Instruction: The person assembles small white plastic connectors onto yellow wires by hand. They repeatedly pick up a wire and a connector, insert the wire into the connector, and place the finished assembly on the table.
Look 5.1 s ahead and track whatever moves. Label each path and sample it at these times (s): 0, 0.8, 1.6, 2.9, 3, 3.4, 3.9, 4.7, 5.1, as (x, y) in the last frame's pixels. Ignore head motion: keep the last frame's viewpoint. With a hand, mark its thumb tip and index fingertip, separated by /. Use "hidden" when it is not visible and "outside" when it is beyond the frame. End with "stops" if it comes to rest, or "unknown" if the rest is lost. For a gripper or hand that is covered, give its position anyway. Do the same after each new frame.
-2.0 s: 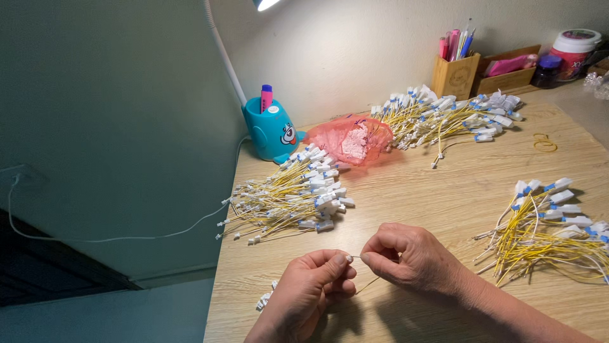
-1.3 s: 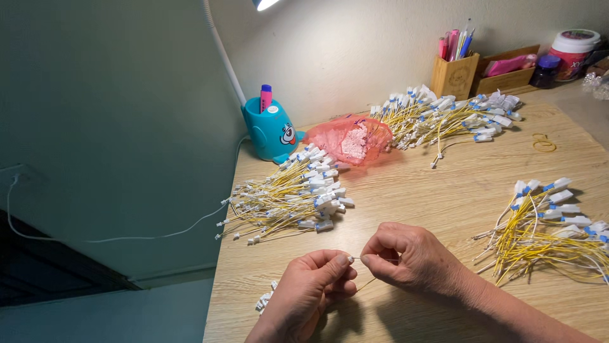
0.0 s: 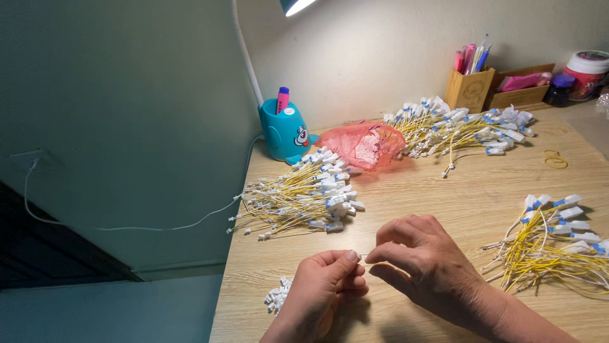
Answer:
yellow and white wire with blue-taped white plug: (373, 264) (385, 263) (412, 261) (413, 272) (413, 273) (407, 247) (388, 257) (372, 255) (377, 252)
right hand: (370, 266)/(372, 261) (394, 250)/(387, 245) (418, 222)/(419, 237) (418, 271)/(427, 270) (417, 271)/(432, 271) (421, 236)/(410, 236) (394, 264)/(398, 263) (380, 259)/(381, 257) (384, 254)/(389, 258)

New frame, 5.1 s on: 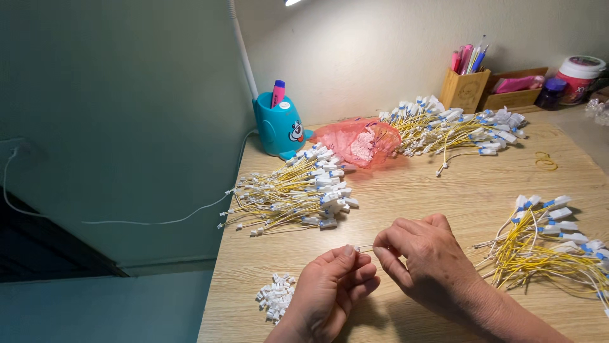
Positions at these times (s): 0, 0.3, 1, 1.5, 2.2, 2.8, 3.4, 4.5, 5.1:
yellow and white wire with blue-taped white plug: (370, 249) (372, 247) (370, 251) (369, 257) (354, 214) (360, 222) (367, 226) (304, 192) hidden
small white plastic connector: (357, 250) (359, 250) (360, 252) (363, 255) (315, 227) (312, 228) (316, 230) hidden hidden
left hand: (353, 249)/(357, 255) (355, 250)/(358, 256) (356, 252)/(362, 259) (361, 254)/(361, 265) (310, 229)/(318, 229) (307, 230)/(307, 224) (313, 229)/(316, 223) (254, 210)/(252, 202) (277, 223)/(272, 214)
right hand: (378, 251)/(382, 255) (378, 251)/(384, 253) (375, 253)/(381, 256) (374, 251)/(381, 264) (384, 246)/(379, 219) (390, 236)/(388, 242) (403, 228)/(397, 216) (337, 192)/(334, 185) (420, 166)/(407, 161)

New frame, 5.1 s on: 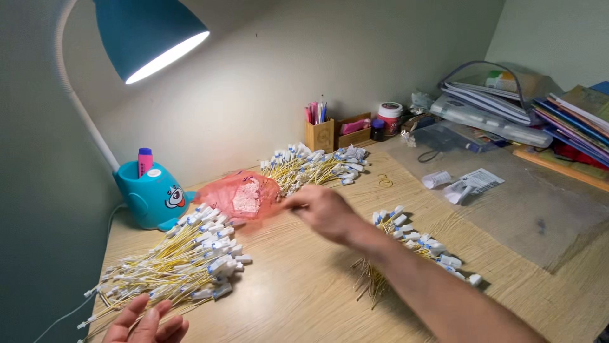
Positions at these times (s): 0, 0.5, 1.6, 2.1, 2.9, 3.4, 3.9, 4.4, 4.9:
yellow and white wire with blue-taped white plug: hidden (380, 225) (385, 203) (386, 205) (394, 183) (314, 286) (259, 281) (271, 282) (281, 262)
left hand: (156, 311)/(149, 301) (202, 313)/(202, 297) (314, 277)/(314, 252) (433, 269)/(404, 219) (421, 248)/(423, 232) (317, 283)/(320, 289) (264, 287)/(263, 298) (255, 296)/(261, 299) (238, 300)/(238, 296)
right hand: (288, 209)/(278, 208) (381, 216)/(373, 213) (398, 193)/(384, 190) (398, 199)/(386, 195) (418, 183)/(411, 166) (341, 275)/(320, 252) (263, 282)/(258, 282) (279, 264)/(282, 272) (292, 242)/(294, 249)

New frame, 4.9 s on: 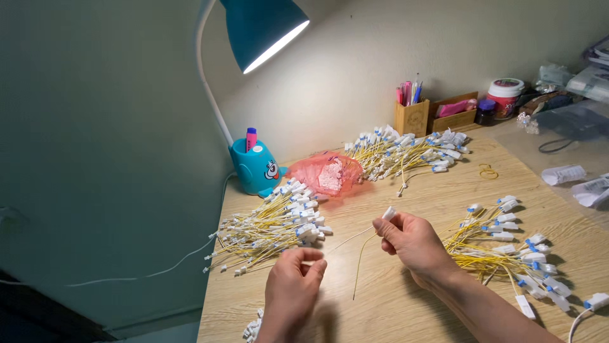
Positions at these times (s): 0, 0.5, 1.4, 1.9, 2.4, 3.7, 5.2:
yellow and white wire with blue-taped white plug: (364, 237) (352, 250) (351, 239) (349, 254) (335, 291) (357, 309) (356, 304)
left hand: (323, 262)/(322, 259) (351, 259)/(353, 261) (317, 251)/(307, 237) (312, 265)/(316, 266) (326, 294)/(328, 295) (297, 336)/(301, 338) (317, 273)/(318, 269)
right hand: (375, 221)/(377, 228) (354, 241)/(356, 246) (378, 224)/(382, 227) (382, 239)/(382, 250) (332, 283)/(330, 283) (337, 288)/(340, 297) (341, 276)/(343, 285)

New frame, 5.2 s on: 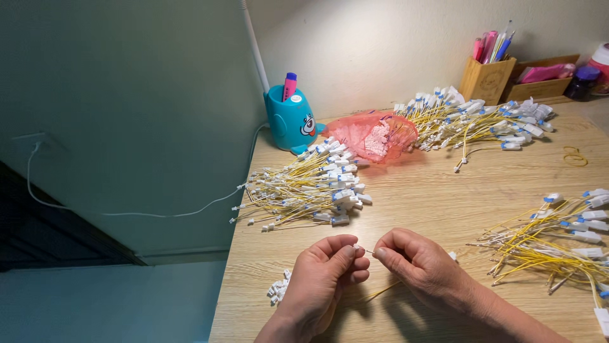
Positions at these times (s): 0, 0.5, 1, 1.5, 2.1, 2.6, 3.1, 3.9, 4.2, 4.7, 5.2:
yellow and white wire with blue-taped white plug: (392, 284) (392, 285) (394, 287) (383, 276) (379, 272) (378, 272) (381, 272) (378, 270) (376, 262) (375, 265) (391, 259)
small white plastic connector: (356, 248) (357, 249) (357, 250) (360, 252) (356, 251) (359, 254) (361, 258) (367, 257) (367, 257) (368, 261) (360, 252)
left hand: (355, 246)/(355, 241) (354, 245)/(357, 243) (356, 248)/(354, 240) (359, 251)/(352, 240) (356, 250)/(348, 238) (359, 252)/(352, 240) (361, 254)/(354, 241) (365, 256)/(361, 243) (365, 252)/(359, 240) (372, 260)/(365, 245) (358, 250)/(354, 232)
right hand: (379, 251)/(380, 261) (379, 255)/(381, 261) (380, 254)/(383, 262) (381, 256)/(383, 262) (383, 258)/(384, 261) (384, 258)/(387, 262) (384, 258)/(387, 262) (379, 260)/(382, 265) (376, 259)/(376, 261) (374, 262)/(378, 266) (377, 280)/(376, 250)

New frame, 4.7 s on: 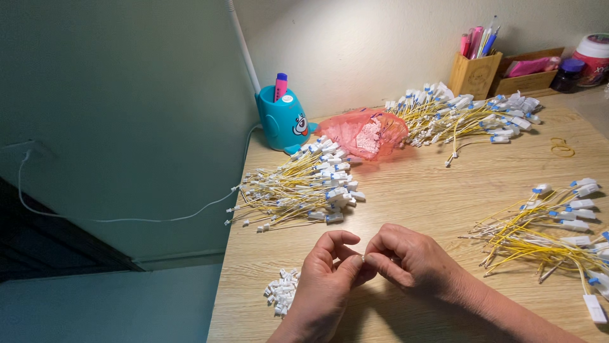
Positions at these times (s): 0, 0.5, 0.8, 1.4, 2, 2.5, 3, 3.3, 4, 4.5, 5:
yellow and white wire with blue-taped white plug: (369, 261) (385, 255) (380, 257) (379, 253) (373, 255) (372, 249) (371, 250) stops
small white plastic connector: (362, 257) (353, 249) (349, 243) (353, 248) (357, 249) (360, 250) stops
left hand: (366, 256)/(358, 242) (351, 246)/(347, 230) (346, 243)/(345, 228) (351, 246)/(345, 235) (352, 248)/(345, 236) (356, 249)/(347, 236) (356, 249)/(348, 237) (356, 249)/(348, 237) (355, 248)/(359, 241) (355, 248)/(359, 245) (360, 249)/(358, 245)
right hand: (368, 259)/(372, 262) (371, 276)/(370, 246) (376, 272)/(378, 273) (364, 270)/(364, 243) (374, 265)/(374, 264) (383, 253)/(383, 254) (385, 252)/(382, 254) (383, 252)/(381, 254) (380, 252)/(384, 257) (380, 252)/(382, 255) (376, 249)/(383, 258)

